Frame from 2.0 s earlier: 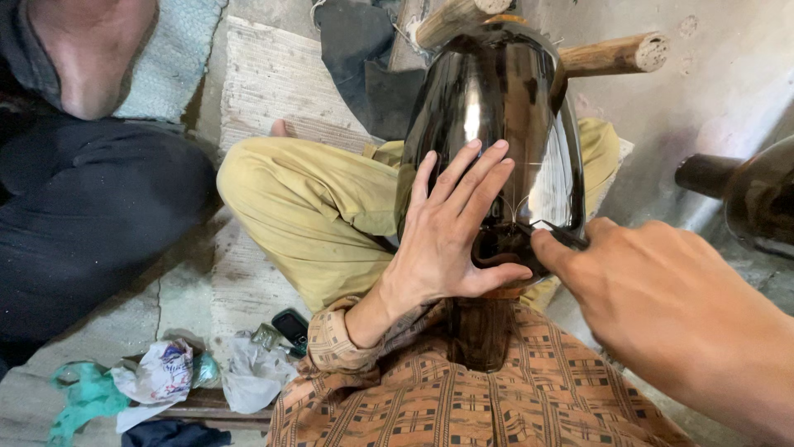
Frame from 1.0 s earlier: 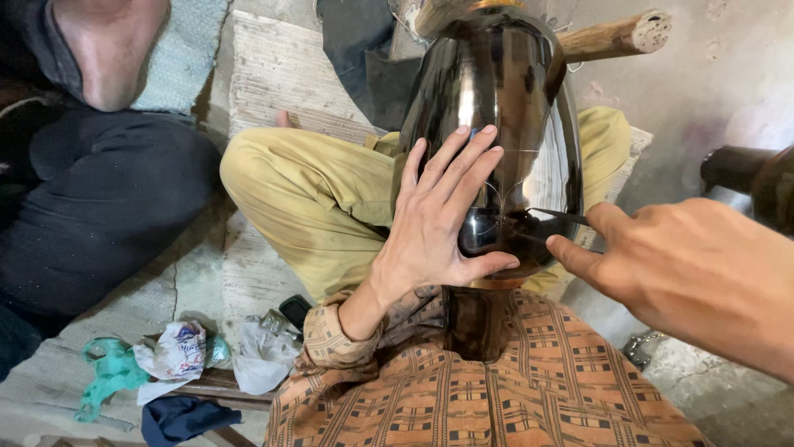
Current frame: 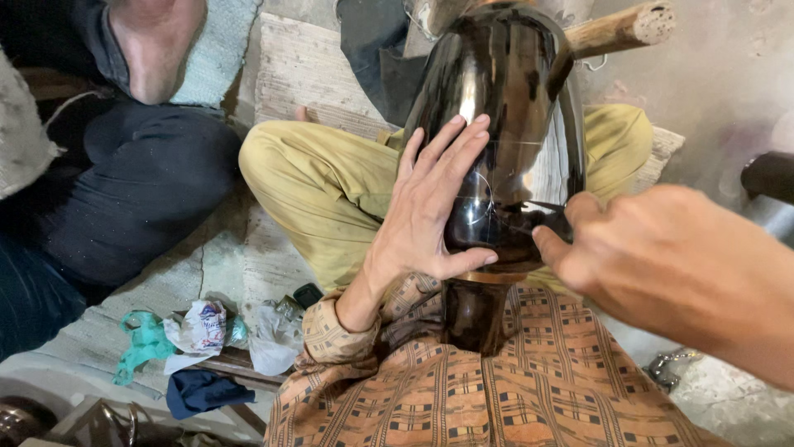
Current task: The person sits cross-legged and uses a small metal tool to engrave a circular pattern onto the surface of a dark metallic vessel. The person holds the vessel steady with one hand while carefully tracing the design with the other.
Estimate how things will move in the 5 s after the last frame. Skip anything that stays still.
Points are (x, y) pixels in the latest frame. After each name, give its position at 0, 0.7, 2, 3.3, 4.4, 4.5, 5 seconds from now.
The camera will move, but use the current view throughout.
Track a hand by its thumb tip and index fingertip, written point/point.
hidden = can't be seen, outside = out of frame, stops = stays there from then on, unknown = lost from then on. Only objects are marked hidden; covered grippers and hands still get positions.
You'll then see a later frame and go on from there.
dark glossy metal vase: (494, 149) (520, 134) (519, 129) (532, 128) stops
black metal divider compass: (553, 219) (677, 201) (652, 208) (618, 196) (607, 195) (605, 195) (595, 193)
left hand: (497, 254)/(481, 132) (549, 266)/(574, 211) (546, 266)/(583, 202) (553, 247)/(552, 202) (543, 248)/(566, 191) stops
right hand: (589, 238)/(547, 217) (656, 225)/(670, 169) (645, 228)/(644, 183) (629, 216)/(641, 185) (620, 222)/(683, 235) (621, 220)/(676, 229) (623, 210)/(682, 218)

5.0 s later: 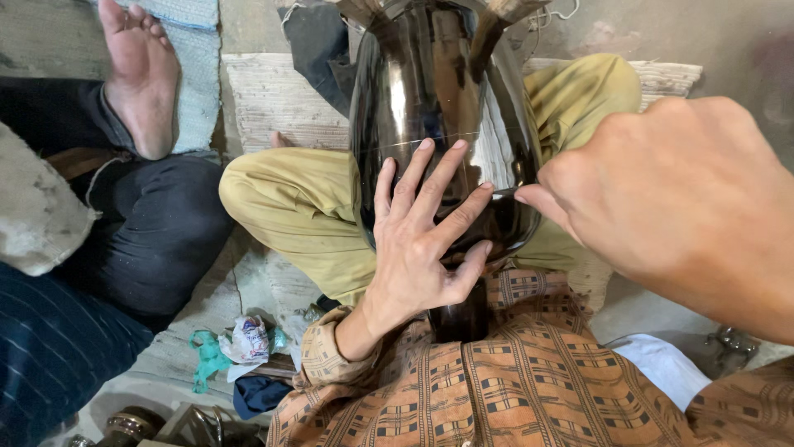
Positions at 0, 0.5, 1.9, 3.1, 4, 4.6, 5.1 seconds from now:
black metal divider compass: (509, 192) (507, 193) (510, 194) (509, 194) (518, 188) stops
left hand: (482, 249)/(491, 190) (482, 250)/(491, 190) (485, 252)/(494, 191) (486, 251)/(493, 189) (487, 245)/(457, 168) (477, 249)/(452, 176) (477, 249)/(460, 182)
right hand: (538, 207)/(606, 202) (537, 197)/(607, 210) (536, 200)/(602, 202) (532, 202)/(591, 199) (539, 214)/(584, 200) (550, 215)/(555, 169) (542, 216)/(557, 170)

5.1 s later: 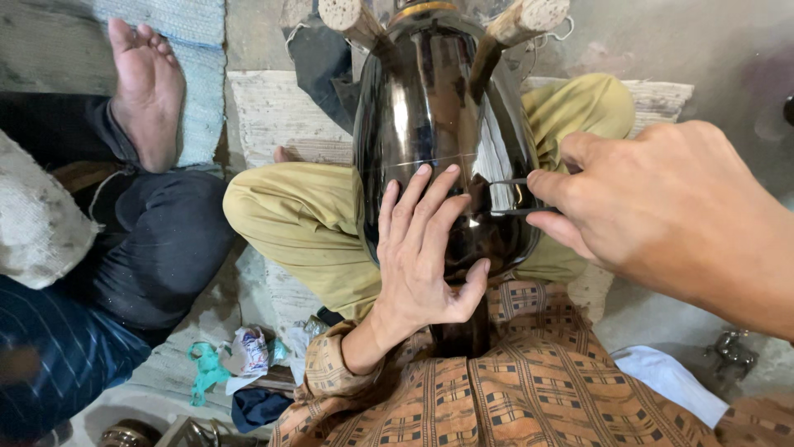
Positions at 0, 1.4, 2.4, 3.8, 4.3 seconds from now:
black metal divider compass: (521, 200) (536, 221) (507, 207) (561, 157) (574, 174)
left hand: (478, 262)/(462, 198) (464, 273)/(491, 203) (466, 273)/(489, 203) (363, 206)/(353, 158) (353, 185)/(370, 163)
right hand: (541, 230)/(554, 186) (560, 239)/(531, 203) (564, 192)/(513, 190) (555, 149)/(539, 156) (558, 177)/(549, 168)

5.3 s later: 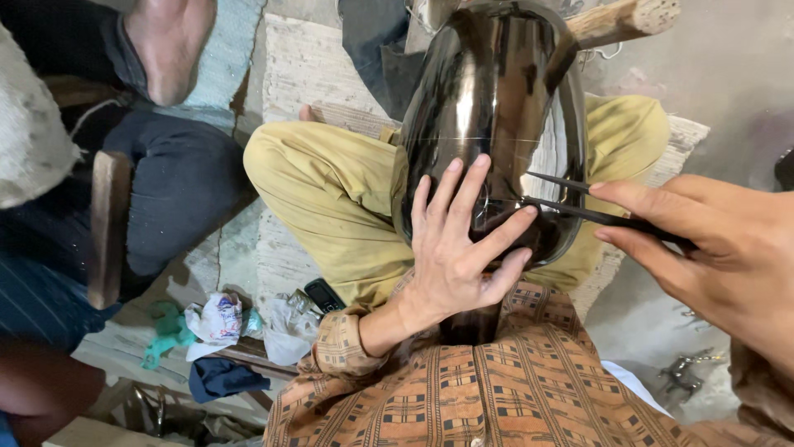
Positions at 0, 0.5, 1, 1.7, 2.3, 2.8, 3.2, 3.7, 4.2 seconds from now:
black metal divider compass: (602, 209) (573, 205) (563, 202) (544, 200) (541, 196) (540, 196) (540, 196) (540, 196) hidden
right hand: (605, 233)/(596, 181) (588, 232)/(576, 189) (593, 242)/(567, 192) (623, 231)/(557, 188) (607, 224)/(537, 194) (564, 203)/(530, 191) (628, 223)/(547, 200) (629, 220)/(545, 193) (562, 195)/(540, 184)

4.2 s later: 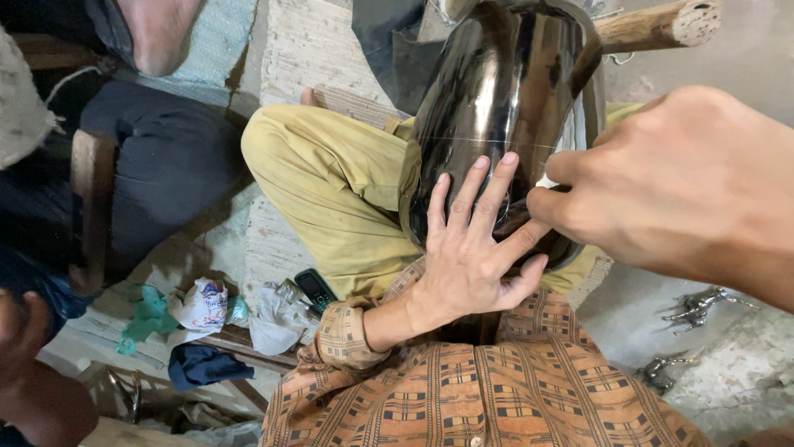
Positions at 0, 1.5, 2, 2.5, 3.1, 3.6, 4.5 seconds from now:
black metal divider compass: hidden (587, 194) (584, 197) (572, 219) (568, 220) (569, 220) (540, 193)
left hand: (539, 257)/(548, 215) (541, 258)/(556, 209) (539, 262)/(553, 213) (487, 247)/(493, 188) (491, 246)/(497, 184) (491, 245)/(490, 177) (499, 242)/(478, 170)
right hand: (592, 210)/(566, 196) (592, 221)/(601, 177) (589, 223)/(602, 176) (621, 255)/(564, 220) (621, 272)/(570, 226) (603, 257)/(561, 223) (601, 185)/(558, 175)

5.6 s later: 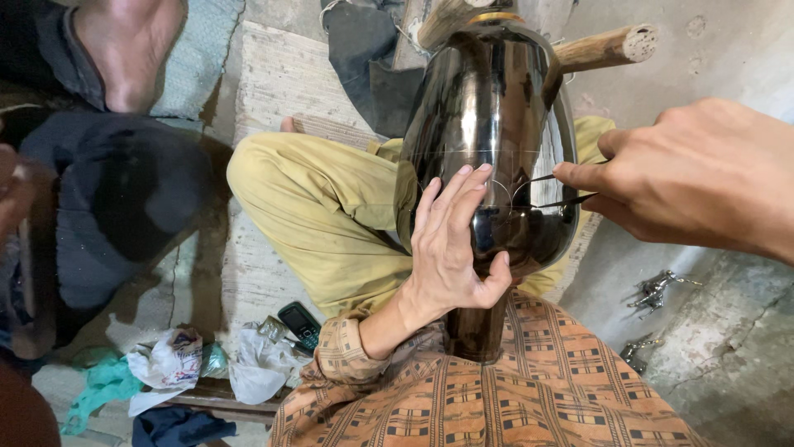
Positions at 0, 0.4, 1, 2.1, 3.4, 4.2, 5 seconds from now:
dark glossy metal vase: (488, 161) (488, 163) (488, 169) (488, 167) (497, 168) (515, 158) (512, 145)
black metal divider compass: (561, 190) (561, 192) (557, 200) (558, 213) (545, 211) (632, 206) (616, 214)
left hand: (499, 251)/(475, 184) (499, 250)/(469, 182) (496, 255)/(461, 182) (494, 247)/(462, 176) (495, 250)/(481, 173) (494, 246)/(486, 181) (544, 261)/(568, 210)
right hand: (589, 199)/(570, 173) (584, 208)/(570, 176) (602, 185)/(593, 185) (615, 252)/(557, 217) (598, 244)/(570, 217) (625, 232)/(636, 180) (616, 240)/(624, 202)

